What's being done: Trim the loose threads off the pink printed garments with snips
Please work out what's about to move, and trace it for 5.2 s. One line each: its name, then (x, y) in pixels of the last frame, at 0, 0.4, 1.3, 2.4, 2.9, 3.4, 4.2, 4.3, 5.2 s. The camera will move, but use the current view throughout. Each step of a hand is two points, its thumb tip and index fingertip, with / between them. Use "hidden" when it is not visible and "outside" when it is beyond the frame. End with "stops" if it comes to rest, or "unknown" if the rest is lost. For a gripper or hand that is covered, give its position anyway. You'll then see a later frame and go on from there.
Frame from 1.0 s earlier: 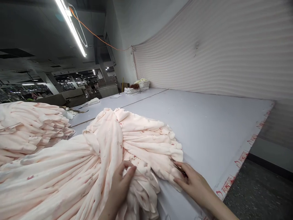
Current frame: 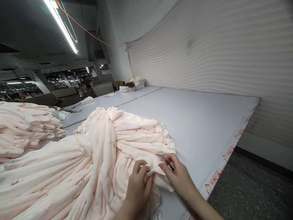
black thread snips: (168, 165) (169, 178) (160, 177) (160, 171) (165, 151) (174, 147) (193, 189) (197, 185) (196, 197)
bundle of pink printed garments: (95, 163) (95, 166) (94, 166) (93, 165) (94, 166) (94, 172) (99, 177) (99, 177) (99, 181)
left hand: (150, 175)/(152, 174) (148, 176)/(150, 179) (148, 168)/(151, 173) (150, 172)/(152, 175) (111, 171)/(117, 178) (155, 213)/(155, 198) (162, 185)/(155, 185) (158, 186)/(155, 182) (181, 189)/(175, 191)
right hand: (162, 163)/(165, 166) (165, 180)/(159, 175) (158, 176)/(153, 168) (154, 169)/(151, 171) (163, 153)/(161, 153) (167, 149)/(169, 153) (190, 189)/(179, 178) (191, 185)/(182, 179) (186, 192)/(180, 185)

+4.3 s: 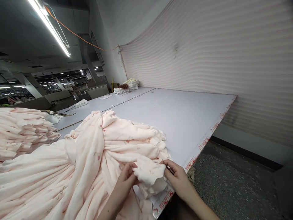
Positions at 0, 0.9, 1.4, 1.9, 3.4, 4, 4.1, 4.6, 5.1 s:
black thread snips: (168, 169) (163, 176) (161, 167) (157, 174) (156, 174) (153, 174) (152, 174) (152, 164) (151, 167)
left hand: (137, 172)/(136, 169) (152, 171)/(150, 174) (149, 171)/(149, 172) (149, 174)/(148, 174) (134, 183)/(138, 163) (137, 175)/(143, 174) (138, 175)/(144, 173) (140, 169)/(144, 173) (143, 171)/(146, 171)
right hand: (163, 169)/(157, 166) (155, 173)/(153, 168) (153, 168)/(153, 167) (149, 175)/(148, 178) (149, 173)/(147, 174) (147, 174)/(144, 171) (146, 173)/(143, 172) (146, 165)/(147, 168) (146, 164)/(144, 168)

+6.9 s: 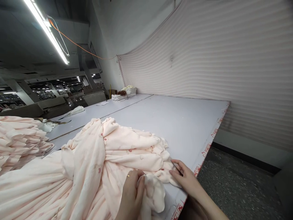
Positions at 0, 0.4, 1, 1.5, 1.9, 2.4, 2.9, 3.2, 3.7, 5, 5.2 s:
black thread snips: (177, 169) (176, 167) (166, 178) (175, 187) (169, 190) (169, 192) (167, 192) (167, 193) (166, 190) (168, 176) (168, 168)
bundle of pink printed garments: (86, 171) (87, 170) (84, 177) (84, 179) (84, 180) (84, 180) (83, 181) (83, 181) (83, 182) (84, 178) (85, 175)
left hand: (144, 176)/(146, 179) (153, 187)/(154, 183) (144, 180)/(151, 183) (146, 192)/(151, 195) (148, 194)/(154, 198) (149, 195)/(153, 200) (150, 197)/(155, 203) (149, 197)/(154, 201) (150, 194)/(154, 192) (145, 185)/(142, 192) (134, 175)/(129, 184)
right hand: (171, 170)/(168, 164) (171, 168)/(170, 169) (161, 178)/(160, 173) (165, 188)/(165, 187) (164, 192)/(158, 190) (164, 193)/(159, 193) (164, 194)/(162, 201) (164, 195)/(161, 195) (160, 191)/(161, 192) (161, 179)/(159, 174) (167, 168)/(165, 168)

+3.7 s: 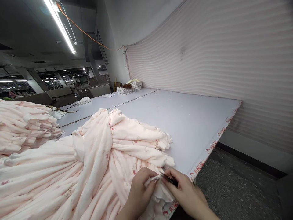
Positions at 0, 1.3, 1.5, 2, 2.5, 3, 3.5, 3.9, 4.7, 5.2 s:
black thread snips: (169, 179) (172, 168) (172, 160) (187, 165) (180, 164) (177, 169) (172, 170) (174, 171) (181, 169) (184, 158)
bundle of pink printed garments: (93, 165) (94, 161) (95, 159) (99, 155) (98, 158) (98, 158) (97, 159) (96, 161) (97, 160) (97, 158)
left hand: (154, 181)/(158, 180) (150, 173)/(146, 179) (140, 163)/(135, 171) (156, 171)/(159, 168) (157, 181)/(157, 172) (160, 172)/(165, 169) (161, 170)/(162, 175) (156, 168)/(157, 171) (156, 176)/(164, 171) unknown
right hand: (164, 179)/(165, 181) (164, 169)/(162, 165) (171, 160)/(169, 160) (178, 165)/(175, 156) (172, 162)/(172, 167) (172, 166)/(173, 168) (164, 168)/(163, 170) (165, 171)/(163, 167) (173, 165)/(171, 169) (174, 158)/(171, 153)

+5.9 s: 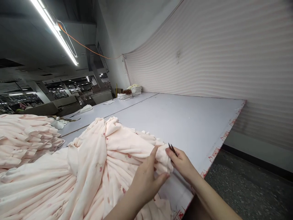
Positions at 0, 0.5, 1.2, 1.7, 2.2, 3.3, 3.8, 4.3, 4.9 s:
black thread snips: (173, 150) (178, 155) (171, 179) (170, 179) (168, 177) (164, 177) (172, 156) (175, 171) (172, 172)
bundle of pink printed garments: (89, 171) (87, 172) (86, 175) (86, 174) (87, 173) (85, 174) (87, 171) (86, 171) (84, 177)
left hand: (163, 175)/(162, 162) (149, 173)/(152, 169) (148, 176)/(154, 174) (149, 177)/(155, 175) (153, 169)/(154, 172) (153, 172)/(154, 177) (132, 163)/(134, 169) (150, 171)/(155, 170) (147, 194)/(146, 180)
right hand: (167, 147)/(166, 155) (170, 154)/(171, 160) (166, 180)/(161, 175) (165, 179)/(161, 179) (159, 173)/(156, 166) (156, 177)/(153, 178) (166, 160)/(166, 157) (164, 171)/(161, 165) (162, 170)/(163, 177)

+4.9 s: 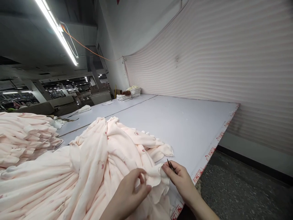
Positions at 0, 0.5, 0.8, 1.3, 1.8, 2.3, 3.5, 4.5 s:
black thread snips: (172, 167) (173, 178) (169, 163) (176, 161) (168, 176) (166, 167) (163, 173) (174, 178)
bundle of pink printed garments: (90, 171) (88, 177) (88, 176) (87, 175) (88, 174) (88, 170) (89, 169) (90, 167)
left hand: (149, 188)/(148, 176) (144, 173)/(147, 174) (151, 168)/(149, 163) (152, 178)/(156, 176) (152, 175)/(155, 175) (153, 171)/(155, 175) (154, 170)/(156, 175) (150, 172)/(150, 175)
right hand: (163, 165)/(164, 172) (163, 173)/(160, 159) (160, 161)/(162, 166) (167, 158)/(170, 160) (164, 178)/(158, 172) (160, 167)/(160, 168) (155, 173)/(151, 174) (164, 175)/(163, 166)

